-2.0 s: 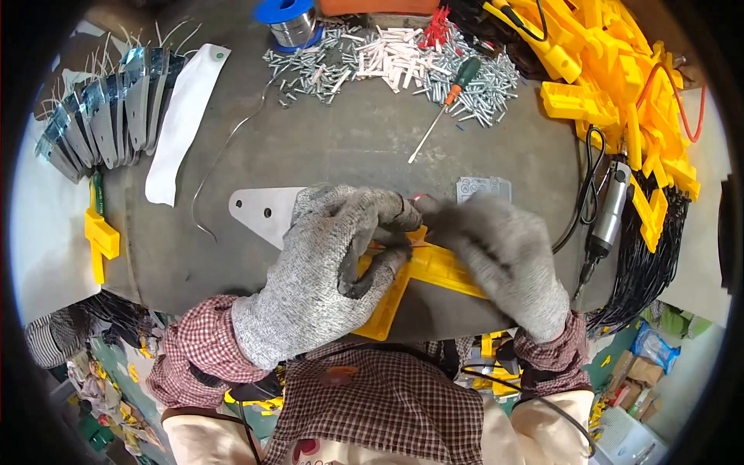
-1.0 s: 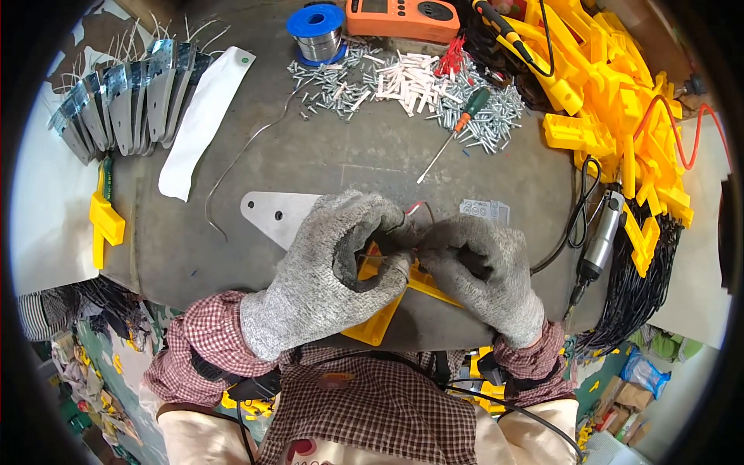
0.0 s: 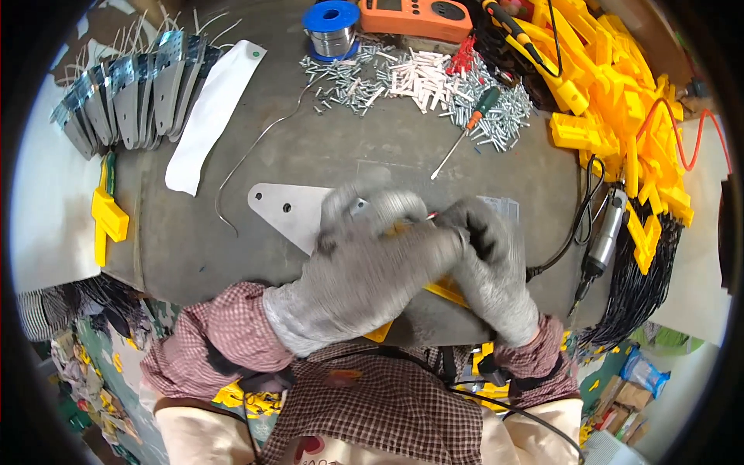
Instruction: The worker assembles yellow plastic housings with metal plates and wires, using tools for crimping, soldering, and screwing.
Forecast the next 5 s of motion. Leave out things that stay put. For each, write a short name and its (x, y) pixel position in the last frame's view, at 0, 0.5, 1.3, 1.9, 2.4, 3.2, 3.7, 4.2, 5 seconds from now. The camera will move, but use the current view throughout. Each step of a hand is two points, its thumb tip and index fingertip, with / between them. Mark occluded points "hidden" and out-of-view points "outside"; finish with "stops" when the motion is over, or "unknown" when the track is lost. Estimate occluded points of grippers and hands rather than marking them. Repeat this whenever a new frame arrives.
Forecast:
yellow housing with metal plate: (401, 273) (401, 273) (401, 273) (401, 273) (401, 273) (401, 273) (401, 273) (401, 273) (418, 282)
black power cord with wire leads: (551, 260) (551, 261) (521, 271) stops
black and yellow soldering iron: (507, 23) (507, 23) (507, 23) (616, 110) (517, 121) (506, 124) (526, 128) (505, 134) (583, 119)
strand of solder wire: (237, 166) (237, 166) (249, 146) (358, 132) (347, 135) (337, 140) (360, 149) (346, 139) (289, 146)
left hand: (414, 255)/(432, 227) (395, 245)/(418, 225) (207, 237)/(225, 214) (392, 195)/(418, 183) (389, 197)/(412, 173) (388, 199)/(418, 176) (384, 210)/(418, 177) (392, 230)/(433, 194) (403, 270)/(411, 244)
right hand: (431, 245)/(436, 230) (428, 252)/(426, 224) (494, 143)/(505, 107) (628, 79)/(602, 78) (533, 81)/(510, 94) (527, 77)/(505, 89) (545, 77)/(522, 88) (524, 80)/(500, 97) (605, 90)/(586, 83)

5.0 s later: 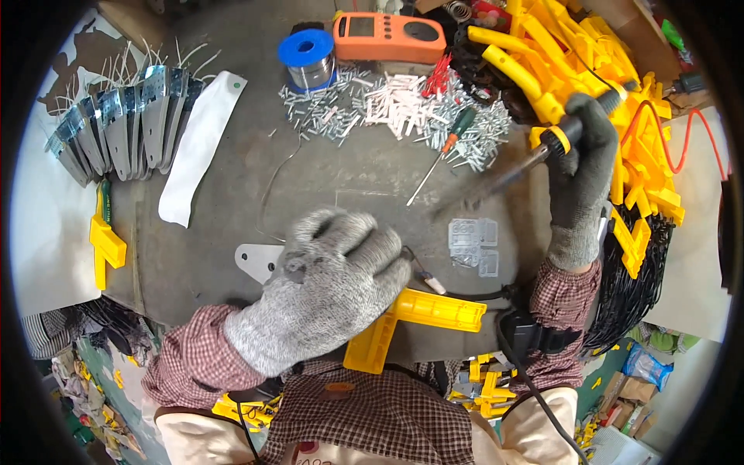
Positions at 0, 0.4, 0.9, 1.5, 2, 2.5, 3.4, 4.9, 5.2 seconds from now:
yellow housing with metal plate: (393, 309) (388, 308) (392, 320) (402, 326) (402, 301) (405, 301) (417, 292) hidden (373, 264)
black power cord with wire leads: (498, 294) (498, 294) (571, 246) (575, 222) (542, 280) (543, 282) (542, 276) hidden (597, 246)
black and yellow soldering iron: (556, 139) (488, 55) (457, 36) stops
left hand: (380, 297)/(386, 275) (366, 312)/(362, 287) (429, 281)/(439, 257) (426, 295)/(436, 279) (378, 284)/(387, 265) (374, 290)/(393, 259) (378, 310)/(402, 296) (459, 297)/(482, 215) (436, 157)/(416, 124)
right hand: (578, 108)/(560, 101) (481, 67)/(489, 48) (478, 260)/(474, 248) (487, 248)/(494, 224) (446, 289)/(438, 276) (439, 283)/(428, 285) (435, 229)/(438, 227) (396, 268)/(398, 233) (432, 188)/(437, 161)

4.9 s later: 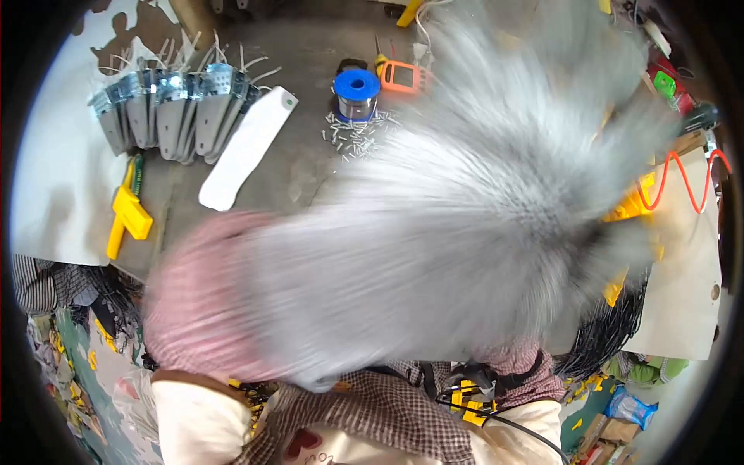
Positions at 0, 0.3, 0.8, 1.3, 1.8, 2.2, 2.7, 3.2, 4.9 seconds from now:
yellow housing with metal plate: hidden (398, 258) (399, 257) (395, 253) (391, 250) (396, 253) (386, 253) stops
black power cord with wire leads: hidden (568, 255) (509, 251) (483, 256) (514, 252) (539, 251) (548, 248) stops
left hand: (465, 280)/(483, 222) (456, 181)/(440, 159) (388, 313)/(390, 267) (370, 291)/(384, 269) (380, 308)/(392, 277) (384, 331)/(388, 290) (379, 323)/(382, 288) (382, 329)/(380, 293) (387, 330)/(387, 292)
right hand: (406, 275)/(411, 246) (443, 211)/(448, 191) (495, 264)/(496, 238) (476, 270)/(474, 252) (417, 270)/(401, 245) (419, 279)/(402, 256) (599, 240)/(602, 232) (541, 111)/(545, 110) (472, 249)/(490, 212)

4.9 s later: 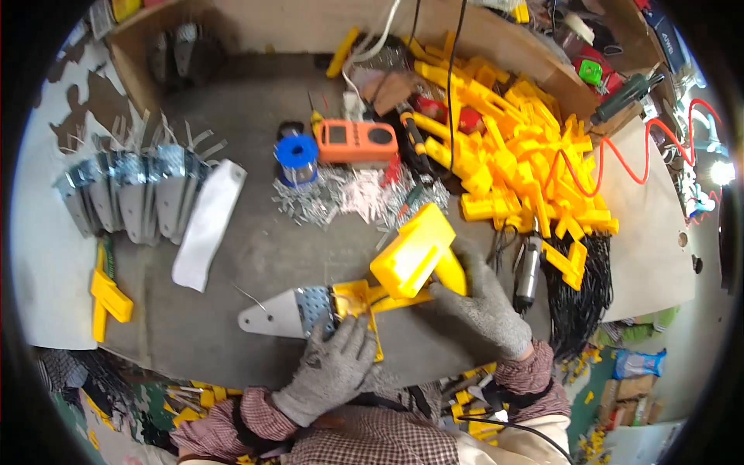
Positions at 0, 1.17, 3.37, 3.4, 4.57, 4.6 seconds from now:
yellow housing with metal plate: (352, 299) (403, 317) (344, 298) (343, 298) (336, 300) (336, 300)
yellow plastic housing cover: (418, 252) (268, 58) stops
yellow plastic housing cover: (343, 52) (431, 42) (368, 298) (368, 298) (362, 303) (362, 303)
left hand: (374, 366)/(365, 333) (395, 370)/(404, 352) (368, 372)/(372, 335) (366, 368)/(371, 328) (306, 215)/(304, 204) (302, 214)/(301, 204)
right hand: (434, 280)/(445, 243) (381, 56)/(385, 44) (392, 303)/(390, 278) (393, 303)/(390, 280) (348, 189)/(347, 182) (350, 189)/(349, 182)

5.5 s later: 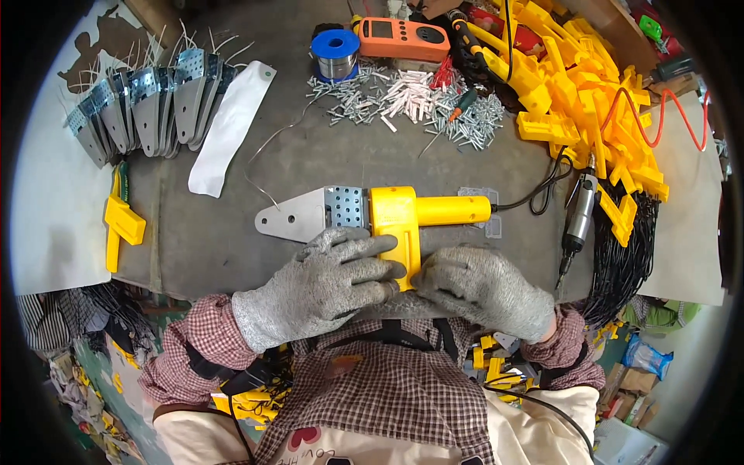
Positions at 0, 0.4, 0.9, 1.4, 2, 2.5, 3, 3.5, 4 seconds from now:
yellow housing with metal plate: (371, 210) (373, 211) (373, 211) (373, 211) (372, 226) (363, 203) (365, 218) stops
yellow plastic housing cover: (398, 215) (400, 216) (400, 216) (400, 216) (396, 230) (399, 240) (391, 221) stops
left hand: (364, 300)/(389, 288) (355, 291)/(380, 275) (346, 106)/(359, 88) (372, 114)/(382, 102) (458, 183)/(460, 178) (445, 229)/(465, 205) (393, 112)/(396, 98) (385, 90)/(384, 85) (376, 92)/(382, 86)
right hand: (428, 301)/(422, 282) (435, 265)/(421, 244) (390, 116)/(392, 104) (483, 119)/(482, 108) (465, 232)/(472, 220) (466, 235)/(472, 220) (464, 234)/(467, 218) (477, 214)/(469, 189) (471, 199)/(459, 181)

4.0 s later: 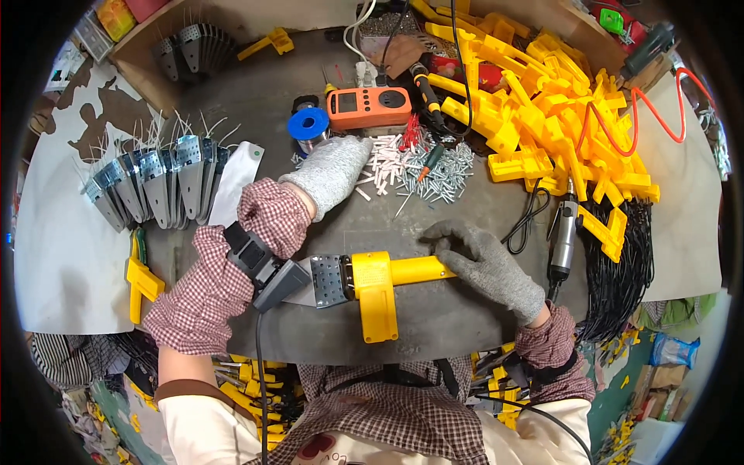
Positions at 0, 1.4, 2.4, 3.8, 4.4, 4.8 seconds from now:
yellow housing with metal plate: (352, 277) (378, 289) (353, 273) (389, 253) (368, 282) (350, 281)
black power cord with wire leads: (517, 227) (517, 227) (517, 227) (517, 227) (495, 233) (476, 239)
yellow plastic housing cover: (377, 279) (404, 271) (382, 282) (415, 279) (391, 288) (377, 284)
silver pneumatic screwdriver: (563, 238) (583, 246) (462, 227) (322, 405) (325, 227) (512, 226)
left hand: (352, 161)/(358, 154) (415, 284)/(422, 234) (433, 286)/(438, 248) (447, 278)/(446, 260) (378, 291)/(380, 252) (363, 297)/(361, 256)
right hand: (443, 253)/(431, 237) (612, 225)/(592, 190) (539, 292)/(507, 210) (432, 452)/(394, 376) (439, 289)/(396, 243) (533, 220)/(516, 204)

